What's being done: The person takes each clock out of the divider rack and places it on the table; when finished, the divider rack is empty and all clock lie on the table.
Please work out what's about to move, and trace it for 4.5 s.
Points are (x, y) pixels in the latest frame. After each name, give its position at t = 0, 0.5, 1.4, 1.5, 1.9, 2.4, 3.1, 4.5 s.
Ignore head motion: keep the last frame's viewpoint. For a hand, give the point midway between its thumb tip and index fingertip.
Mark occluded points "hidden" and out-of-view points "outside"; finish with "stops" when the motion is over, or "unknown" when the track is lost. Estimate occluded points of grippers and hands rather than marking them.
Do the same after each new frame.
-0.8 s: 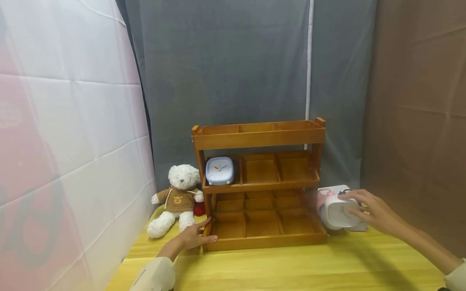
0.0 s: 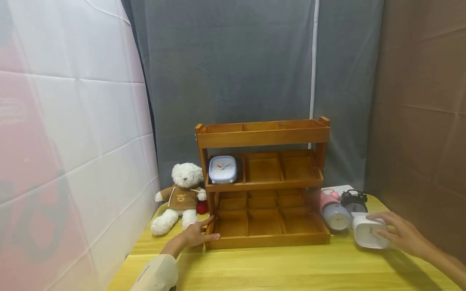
right hand: (360, 224) (363, 226) (366, 221) (365, 217) (351, 204) (326, 189) (288, 176) (219, 161)

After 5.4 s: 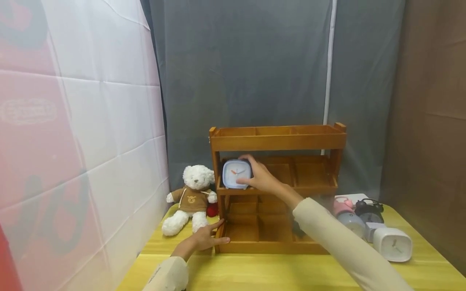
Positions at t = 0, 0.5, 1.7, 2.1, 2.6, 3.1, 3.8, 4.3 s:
light blue square alarm clock: (237, 174) (242, 178) (305, 180) (326, 192) (349, 208) (360, 230) (364, 250) (365, 253)
right hand: (228, 170) (231, 175) (293, 178) (314, 187) (336, 204) (345, 224) (349, 245) (351, 248)

